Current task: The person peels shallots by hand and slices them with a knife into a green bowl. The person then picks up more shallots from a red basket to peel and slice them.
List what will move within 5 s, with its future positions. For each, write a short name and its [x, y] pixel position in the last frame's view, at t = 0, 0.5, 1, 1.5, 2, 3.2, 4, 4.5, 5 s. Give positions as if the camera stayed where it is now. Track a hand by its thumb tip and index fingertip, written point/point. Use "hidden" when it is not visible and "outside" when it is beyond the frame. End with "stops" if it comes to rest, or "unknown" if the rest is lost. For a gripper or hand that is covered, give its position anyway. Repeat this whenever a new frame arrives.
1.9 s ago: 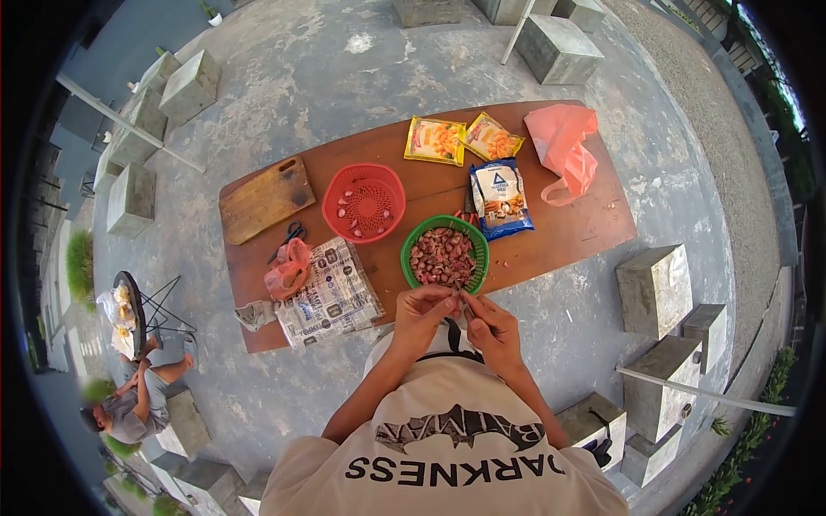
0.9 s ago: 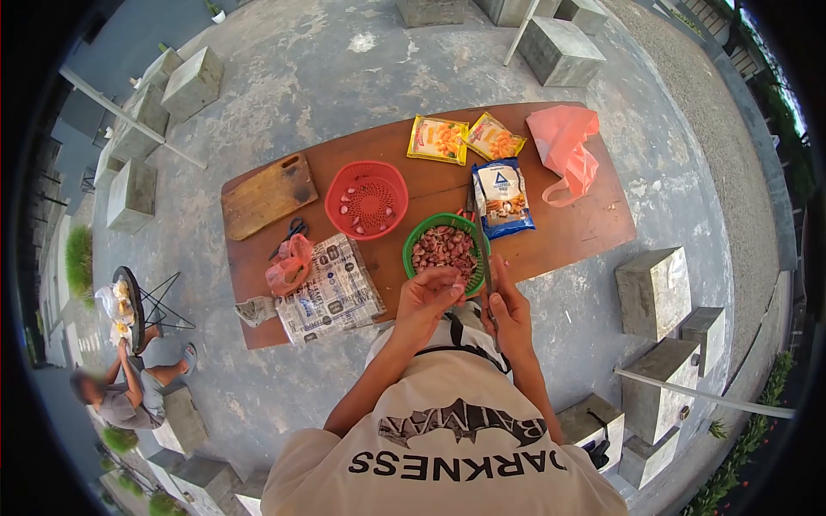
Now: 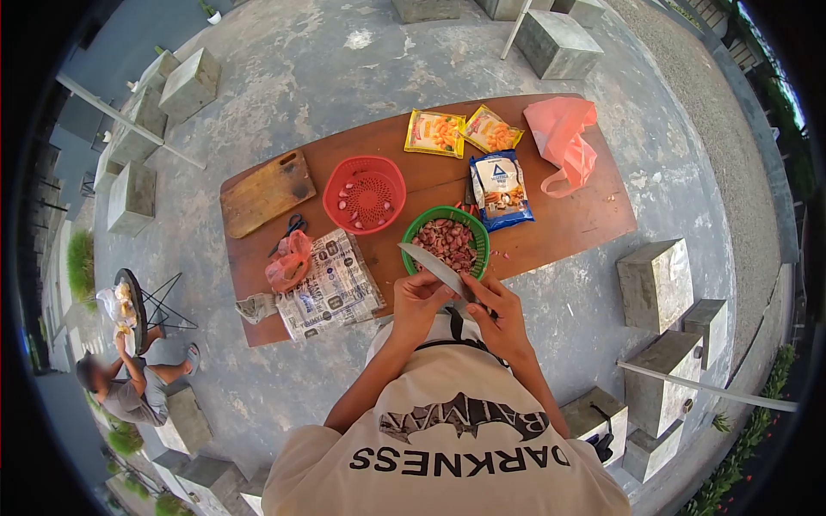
kitchen knife: [445, 273] [449, 274] [447, 273] [451, 276] [461, 261] [440, 264] [496, 238] [482, 250] [488, 267]
small shallot: [441, 283] [445, 282] [445, 286] [444, 279] [457, 279] [440, 272] [396, 226] hidden hidden
left hand: [450, 287]/[453, 279] [449, 285]/[451, 275] [454, 293]/[453, 279] [447, 285]/[447, 271] [453, 282]/[455, 269] [435, 281]/[435, 266] [396, 232]/[395, 219] [415, 229]/[358, 197] [441, 261]/[436, 248]
right hand: [466, 308]/[466, 273] [471, 310]/[472, 268] [467, 307]/[466, 275] [472, 309]/[471, 271] [480, 302]/[466, 276] [462, 303]/[464, 263] [500, 265]/[490, 247] [489, 266]/[483, 262] [490, 281]/[488, 277]

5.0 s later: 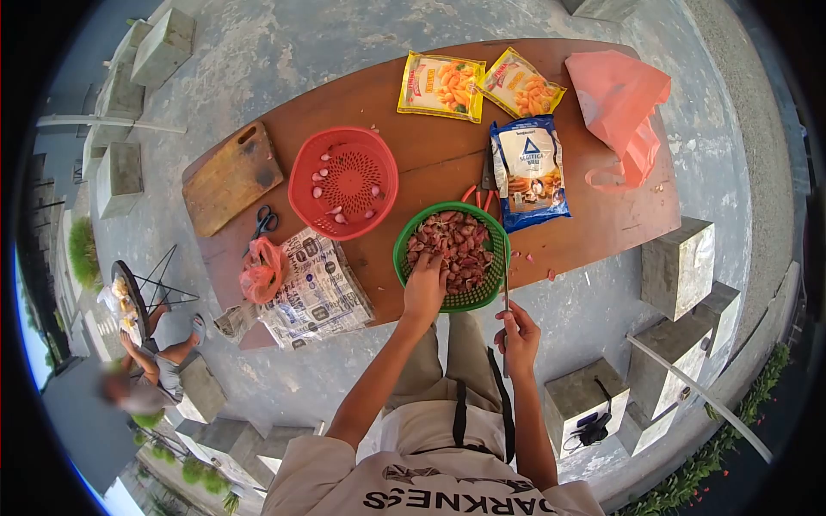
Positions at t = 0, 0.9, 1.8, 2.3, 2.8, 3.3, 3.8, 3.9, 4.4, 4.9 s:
kitchen knife: [506, 292] [506, 318] [466, 325] [479, 348] [489, 342] [473, 312] [471, 330] [473, 329] [441, 343] [442, 349]
small shallot: hidden [476, 330] [449, 340] [461, 355] [473, 354] [470, 344] [462, 344] [453, 336] [440, 346] [443, 356]
left hand: [445, 274]/[441, 257] [474, 327]/[470, 317] [438, 343]/[437, 338] [458, 356]/[454, 355] [458, 351]/[456, 342] [470, 358]/[471, 340] [458, 350]/[458, 333] [447, 345]/[447, 326] [439, 350]/[442, 330] [448, 359]/[448, 341]
right hand: [507, 315]/[505, 303] [515, 370]/[522, 331] [480, 365]/[480, 322] [484, 381]/[476, 340] [496, 375]/[480, 344] [480, 359]/[478, 326] [479, 371]/[473, 335] [480, 371]/[472, 334] [461, 384]/[469, 338] [461, 388]/[465, 352]

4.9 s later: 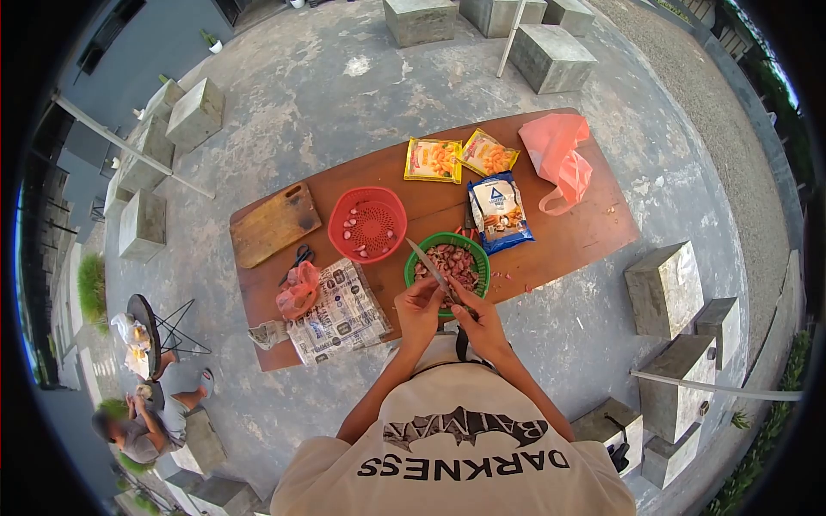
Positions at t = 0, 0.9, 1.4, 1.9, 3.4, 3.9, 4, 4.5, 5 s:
kitchen knife: [439, 277] [459, 267] [453, 278] [456, 278] [462, 273] [464, 279] [463, 280] [438, 291] [441, 291]
small shallot: [440, 288] [455, 279] [453, 293] [452, 288] [455, 282] [447, 286] [445, 289] [433, 296] [436, 299]
left hand: [443, 289]/[442, 276] [453, 286]/[450, 273] [453, 295]/[449, 285] [451, 293]/[449, 281] [449, 293]/[448, 279] [443, 294]/[441, 280] [443, 296]/[440, 285] [437, 297]/[434, 290] [442, 297]/[443, 291]

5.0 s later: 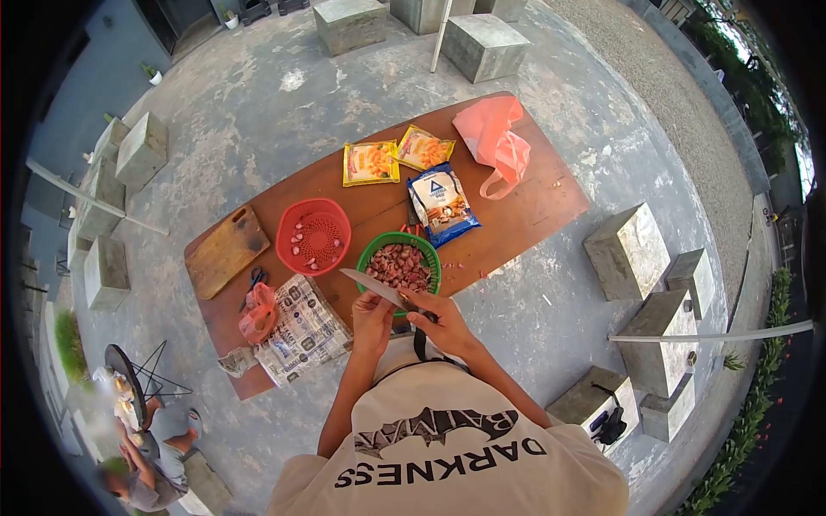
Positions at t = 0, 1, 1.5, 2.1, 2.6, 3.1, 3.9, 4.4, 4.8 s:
kitchen knife: [385, 290] [393, 299] [407, 285] [390, 293] [409, 282] [407, 281] [397, 285] [400, 282] [390, 286]
small shallot: [383, 299] [387, 300] [400, 296] [391, 301] [400, 294] [400, 289] [395, 295] [387, 289] [383, 287]

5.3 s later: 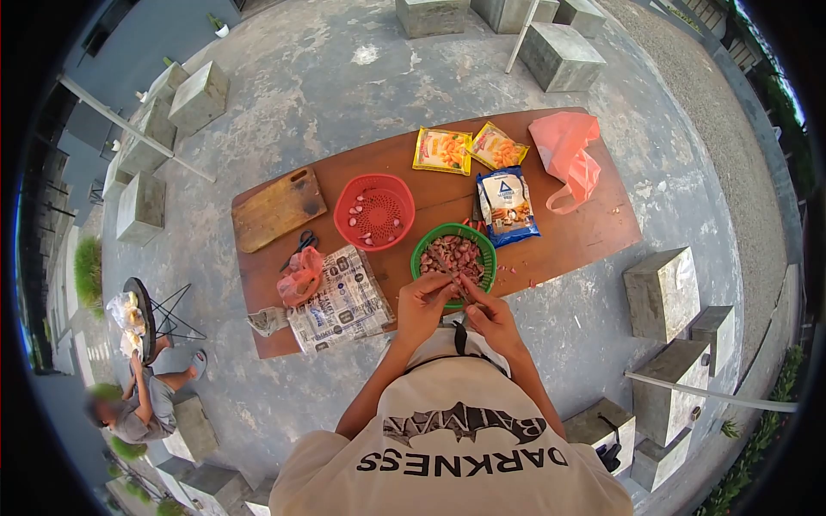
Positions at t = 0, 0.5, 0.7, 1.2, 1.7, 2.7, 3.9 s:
kitchen knife: [458, 281] [446, 282] [458, 281] [456, 285] [469, 290] [485, 269] [446, 288]
small shallot: [454, 281] [449, 291] [453, 291] [452, 287] [464, 287] [449, 275] [446, 298]
right hand: [469, 309]/[465, 278] [465, 314]/[458, 284] [472, 315]/[461, 288] [467, 319]/[461, 285] [475, 316]/[471, 287] [491, 302]/[482, 275] [469, 316]/[463, 289]

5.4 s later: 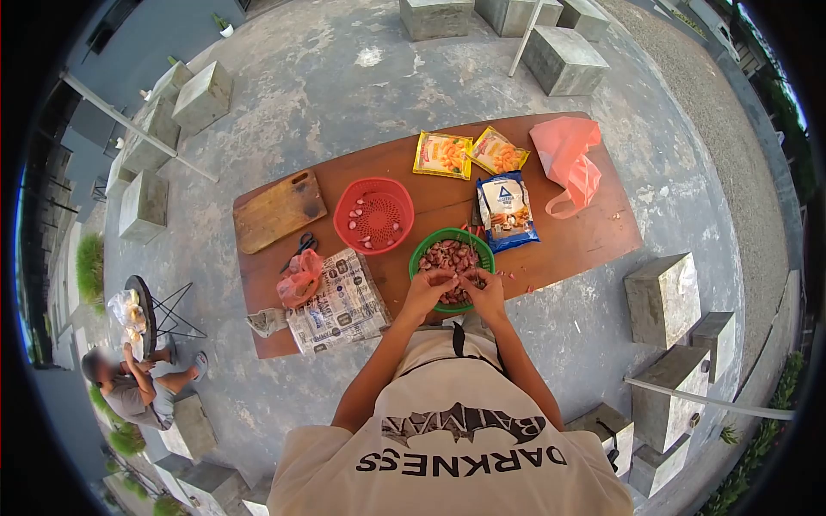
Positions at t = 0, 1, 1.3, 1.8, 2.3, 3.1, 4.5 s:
kitchen knife: [467, 273] [469, 282] [472, 278] [484, 264] [495, 264] [516, 297] [509, 295]
small shallot: hidden hidden hidden hidden hidden [445, 244] [487, 282]
left hand: [456, 280]/[457, 275] [457, 289]/[459, 285] [460, 293]/[461, 284] [453, 297]/[456, 285] [385, 223]/[373, 211] [450, 263]/[453, 245] [498, 275]/[505, 285]
right hand: [461, 277]/[462, 279] [465, 296]/[467, 295] [468, 297]/[472, 295] [479, 288]/[481, 284] [484, 285]/[487, 287] [506, 308]/[501, 323] [518, 308]/[518, 273]

